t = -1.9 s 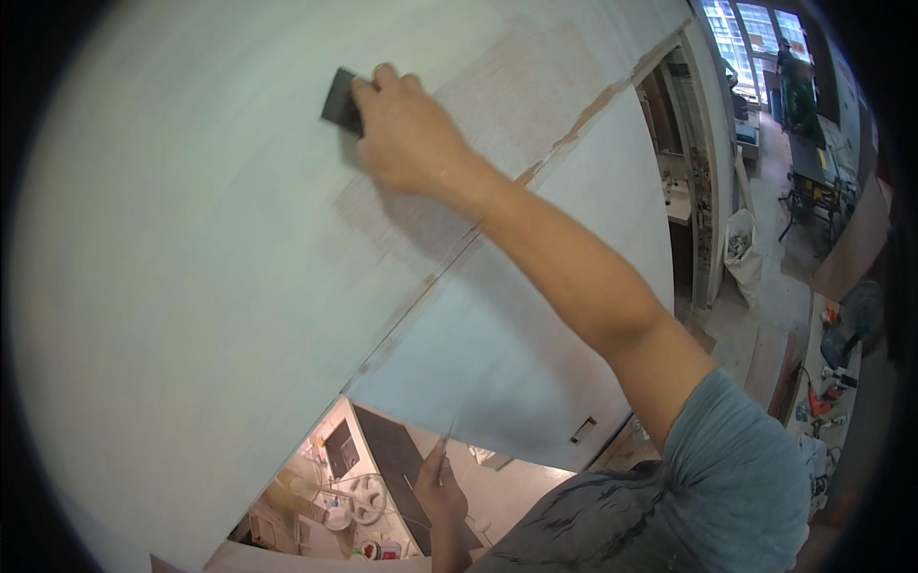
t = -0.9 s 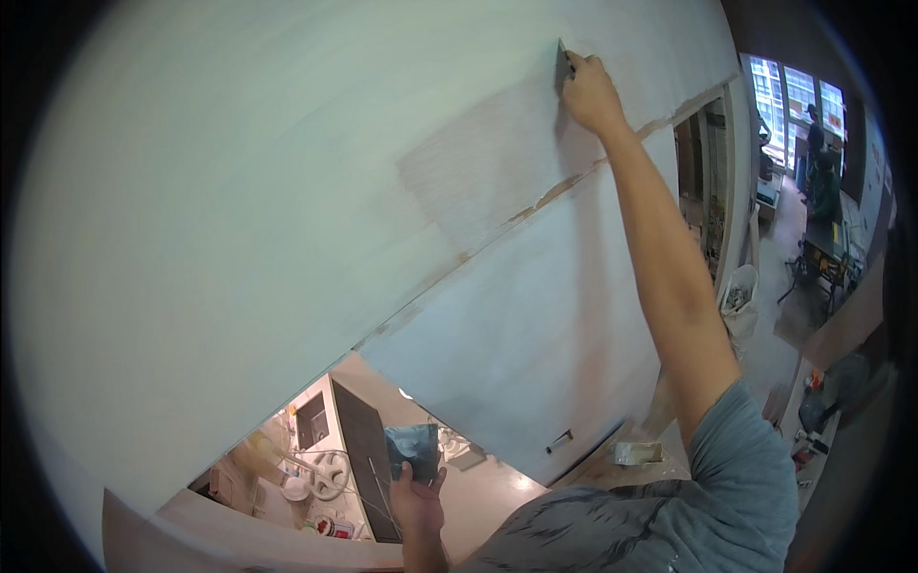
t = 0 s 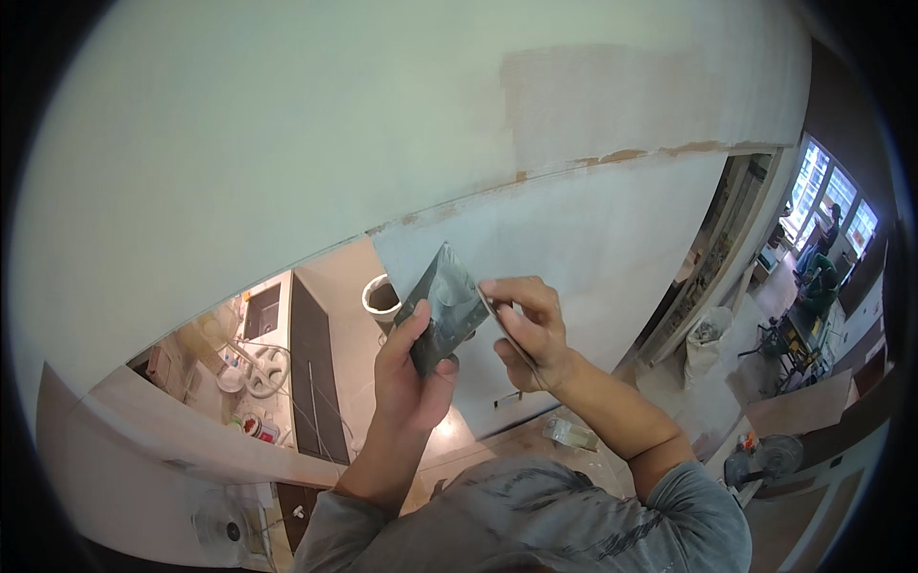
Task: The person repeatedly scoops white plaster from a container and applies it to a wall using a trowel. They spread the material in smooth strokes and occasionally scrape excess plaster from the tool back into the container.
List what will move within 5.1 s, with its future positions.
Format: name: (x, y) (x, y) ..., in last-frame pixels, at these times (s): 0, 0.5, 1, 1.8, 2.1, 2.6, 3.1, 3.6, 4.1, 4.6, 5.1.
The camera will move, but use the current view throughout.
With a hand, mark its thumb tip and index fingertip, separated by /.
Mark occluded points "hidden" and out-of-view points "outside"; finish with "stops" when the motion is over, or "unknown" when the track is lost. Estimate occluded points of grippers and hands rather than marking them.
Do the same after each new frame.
dark metal scraper blade: (509, 334) (557, 282) (633, 186) (651, 44) (626, 57) (578, 36) (358, 206) (460, 390) (531, 391) (513, 389) (486, 436)
plaster-smeared metal scraper blade: (442, 308) (450, 305) (445, 325) (409, 365) (412, 362) (384, 372) (386, 355) (416, 401) (428, 387) (441, 407) (447, 426)
left hand: (410, 308)/(436, 291) (454, 329)/(446, 288) (431, 344)/(461, 311) (405, 380)/(412, 350) (407, 374)/(415, 347) (383, 389)/(384, 362) (372, 354)/(385, 346) (413, 373)/(437, 369) (416, 374)/(432, 368) (431, 391)/(447, 391) (442, 403)/(466, 405)
right hand: (490, 324)/(487, 291) (560, 303)/(546, 283) (630, 202)/(620, 190) (653, 63)/(653, 49) (641, 75)/(641, 48) (580, 71)/(596, 36) (394, 242)/(372, 182) (464, 413)/(441, 384) (526, 400)/(531, 379) (522, 380)/(518, 369) (494, 420)/(476, 410)

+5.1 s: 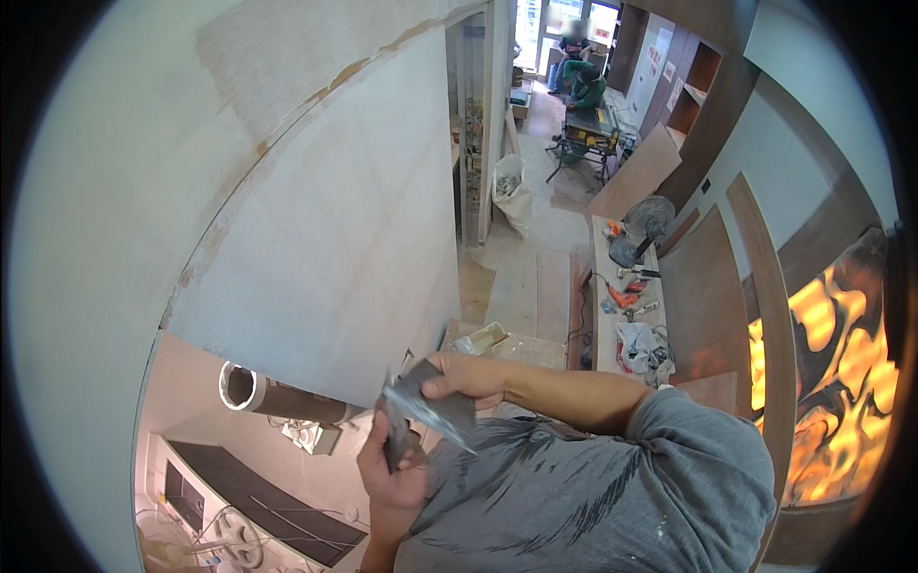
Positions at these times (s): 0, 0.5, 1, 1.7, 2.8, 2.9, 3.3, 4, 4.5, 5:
dark metal scraper blade: (433, 404) (451, 408) (501, 366) (528, 381) stops
plaster-smeared metal scraper blade: (394, 430) (389, 414) (438, 413) (452, 410) (451, 407) (451, 408) (448, 408) stops
left hand: (369, 417)/(389, 398) (369, 412)/(385, 389) (421, 405)/(434, 399) (437, 401)/(446, 393) (435, 402)/(448, 391) (435, 402)/(447, 391) (431, 401)/(443, 391) stops
right hand: (425, 385)/(401, 394) (435, 384)/(412, 393) (496, 357)/(498, 355) (522, 376)/(533, 368) (532, 381)/(545, 371) (533, 382)/(546, 371) (529, 382)/(541, 372) stops

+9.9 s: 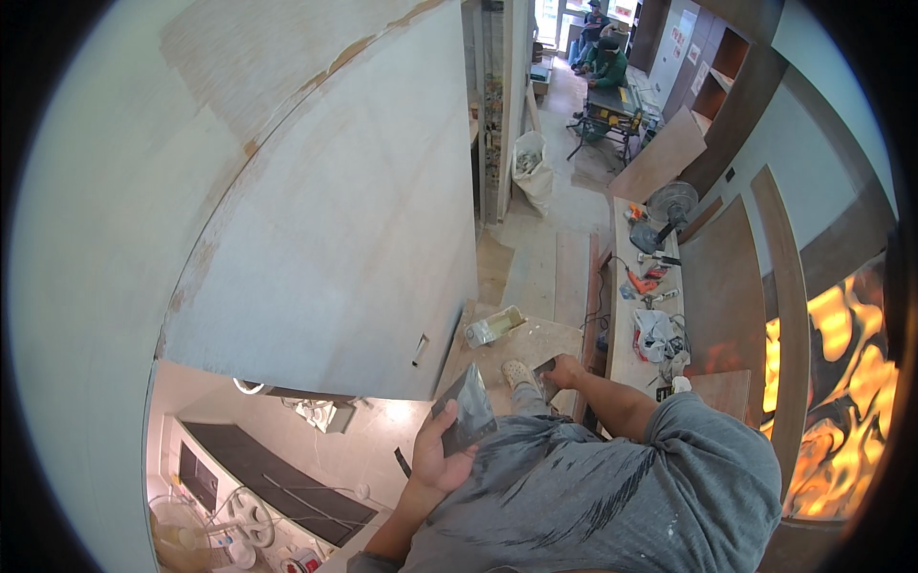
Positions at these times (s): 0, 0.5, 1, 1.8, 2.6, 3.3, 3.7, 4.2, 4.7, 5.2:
dark metal scraper blade: (546, 377) (501, 348) (450, 339) (462, 339) (446, 347) (448, 353) (451, 355) (449, 342) (441, 342) (443, 351)
plaster-smeared metal scraper blade: (466, 410) (449, 401) (436, 399) (382, 385) (376, 388) (399, 385) (403, 377) (399, 373) (389, 376) (387, 382)
left hand: (448, 404)/(460, 391) (433, 395)/(444, 387) (413, 387)/(426, 382) (351, 381)/(362, 365) (391, 391)/(344, 367) (430, 382)/(394, 345) (437, 381)/(415, 344) (427, 374)/(391, 344) (417, 376)/(366, 355) (412, 381)/(372, 365)
right hand: (542, 376)/(553, 365) (505, 340)/(500, 337) (447, 317)/(433, 335) (459, 326)/(444, 319) (442, 343)/(428, 317) (439, 351)/(422, 328) (440, 356)/(424, 339) (437, 337)/(425, 316) (432, 337)/(421, 315) (435, 343)/(428, 319)

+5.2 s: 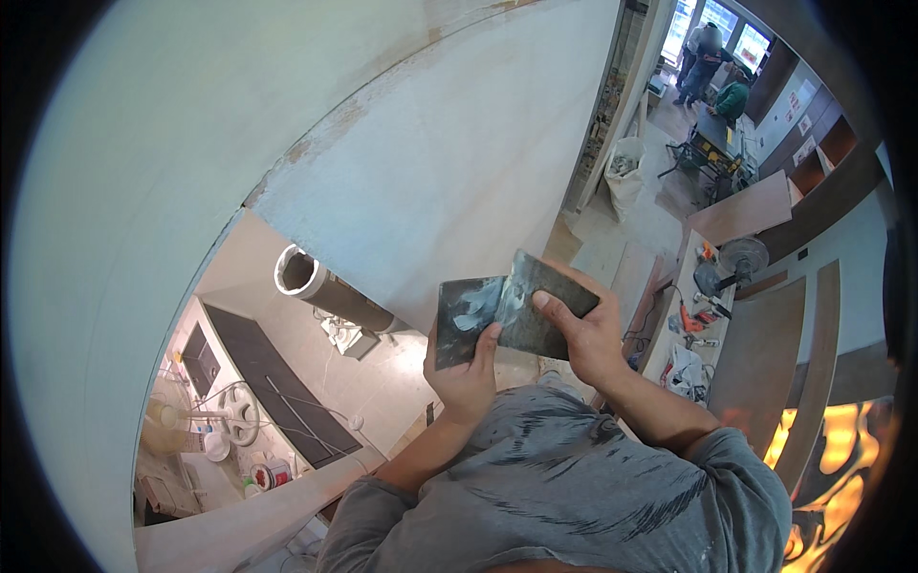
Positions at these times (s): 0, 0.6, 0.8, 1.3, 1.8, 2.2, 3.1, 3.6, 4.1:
dark metal scraper blade: (542, 307) (532, 327) (530, 328) (542, 307) (536, 336) (547, 315) (542, 293) (499, 322) (505, 356)
plaster-smeared metal scraper blade: (468, 319) (491, 318) (492, 321) (482, 310) (498, 317) (491, 313) (476, 329) (454, 343) (447, 338)
left hand: (494, 326)/(458, 297) (515, 344)/(503, 313) (515, 342)/(503, 314) (501, 325)/(488, 296) (513, 343)/(507, 317) (514, 334)/(502, 315) (461, 325)/(465, 308) (448, 339)/(447, 312) (435, 331)/(437, 307)
right hand: (540, 295)/(535, 270) (527, 323)/(511, 301) (527, 323)/(511, 303) (533, 299)/(524, 278) (530, 329)/(514, 309) (537, 307)/(529, 285) (546, 299)/(545, 265) (494, 327)/(484, 298) (497, 347)/(493, 343)

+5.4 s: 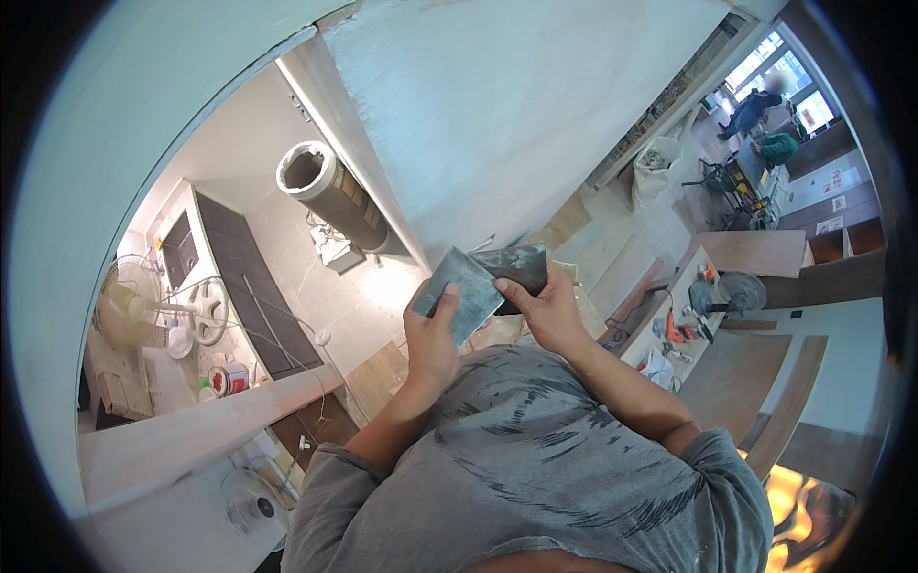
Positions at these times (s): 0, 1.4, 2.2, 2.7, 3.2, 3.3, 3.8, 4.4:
dark metal scraper blade: (516, 272) (517, 281) (534, 287) (550, 290) (552, 297) (551, 296) (547, 275) (553, 270)
plaster-smeared metal scraper blade: (458, 294) (445, 273) (463, 285) (470, 285) (480, 296) (479, 296) (473, 278) (477, 272)
left hand: (453, 286)/(459, 278) (439, 264)/(443, 261) (473, 301)/(464, 263) (497, 303)/(485, 268) (510, 303)/(509, 285) (511, 302)/(510, 285) (505, 284)/(504, 275) (509, 277)/(501, 261)
right hand: (501, 282)/(504, 264) (527, 296)/(524, 266) (534, 286)/(526, 262) (547, 291)/(540, 251) (550, 292)/(542, 256) (550, 291)/(539, 256) (542, 274)/(532, 239) (548, 266)/(539, 233)

